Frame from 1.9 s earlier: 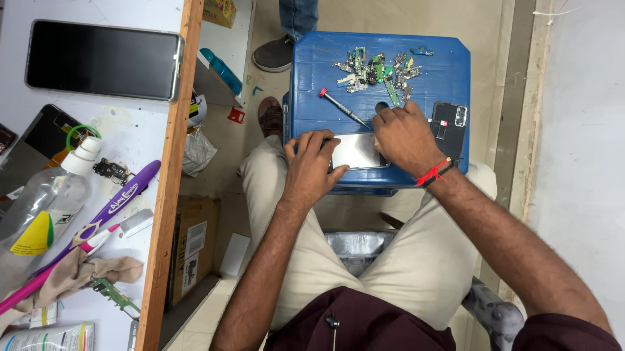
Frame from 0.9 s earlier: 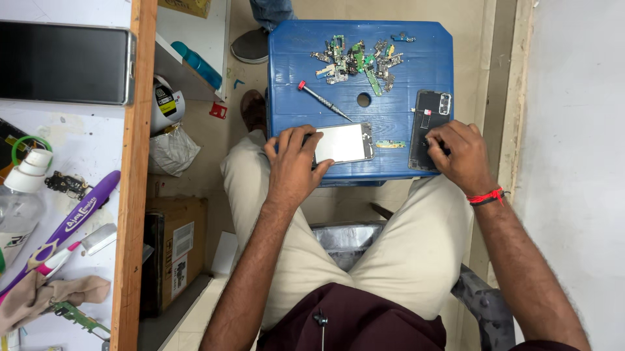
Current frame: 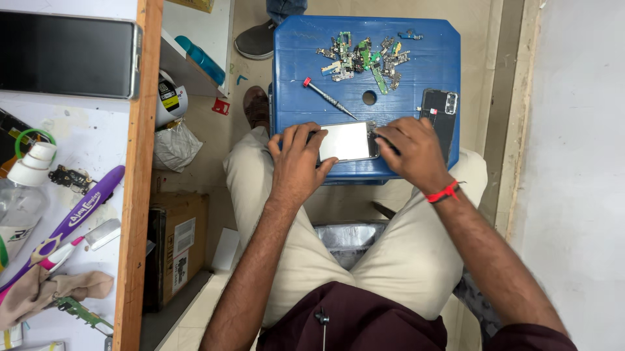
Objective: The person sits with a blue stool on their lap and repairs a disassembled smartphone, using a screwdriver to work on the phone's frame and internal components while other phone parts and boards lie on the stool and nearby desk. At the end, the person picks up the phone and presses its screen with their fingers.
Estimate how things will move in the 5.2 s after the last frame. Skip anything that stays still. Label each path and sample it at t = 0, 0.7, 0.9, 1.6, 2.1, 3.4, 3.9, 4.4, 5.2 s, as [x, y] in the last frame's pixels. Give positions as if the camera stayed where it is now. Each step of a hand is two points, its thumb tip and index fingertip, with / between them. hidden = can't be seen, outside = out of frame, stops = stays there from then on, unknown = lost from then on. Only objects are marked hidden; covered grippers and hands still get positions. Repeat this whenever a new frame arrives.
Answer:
right hand: [380, 143]/[378, 133] [442, 133]/[443, 132] [444, 133]/[442, 131] [378, 134]/[381, 134] [380, 137]/[382, 135] [384, 150]/[385, 146] [380, 141]/[383, 143] [438, 136]/[438, 136] [406, 153]/[405, 148]

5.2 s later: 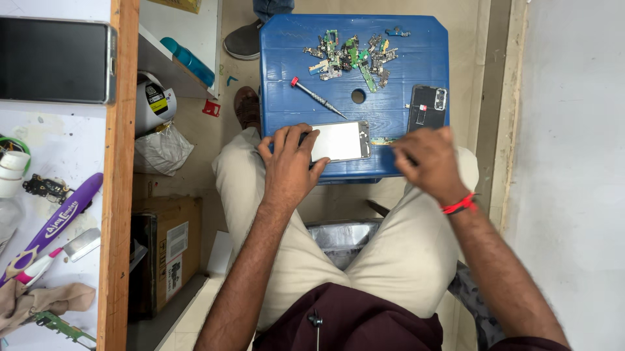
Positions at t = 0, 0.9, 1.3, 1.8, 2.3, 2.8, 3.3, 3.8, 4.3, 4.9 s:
left hand: [326, 163]/[314, 133] [325, 160]/[314, 131] [324, 164]/[314, 134] [325, 163]/[314, 128] [326, 163]/[308, 117] [324, 160]/[308, 116] [322, 169]/[307, 121] [317, 170]/[298, 122] [315, 172]/[298, 123] [315, 164]/[286, 100]
right hand: [397, 151]/[396, 146] [395, 149]/[399, 146] [420, 145]/[422, 143] [372, 160]/[373, 153] [365, 148]/[367, 145] [365, 148]/[370, 147] [419, 130]/[423, 129] [434, 135]/[430, 128] [350, 167]/[341, 126] [339, 169]/[340, 116]

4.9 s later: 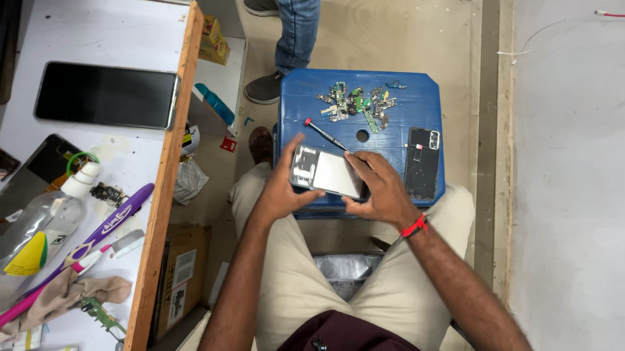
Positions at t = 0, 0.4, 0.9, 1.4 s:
disassembled smartphone with light blue frame: [329, 173] [343, 184] [335, 188] [328, 188]
left hand: [324, 195]/[302, 138] [342, 202]/[328, 163] [332, 196]/[327, 163] [325, 191]/[316, 168]
right hand: [346, 201]/[347, 153] [357, 213]/[359, 179] [360, 210]/[353, 193] [362, 220]/[352, 200]

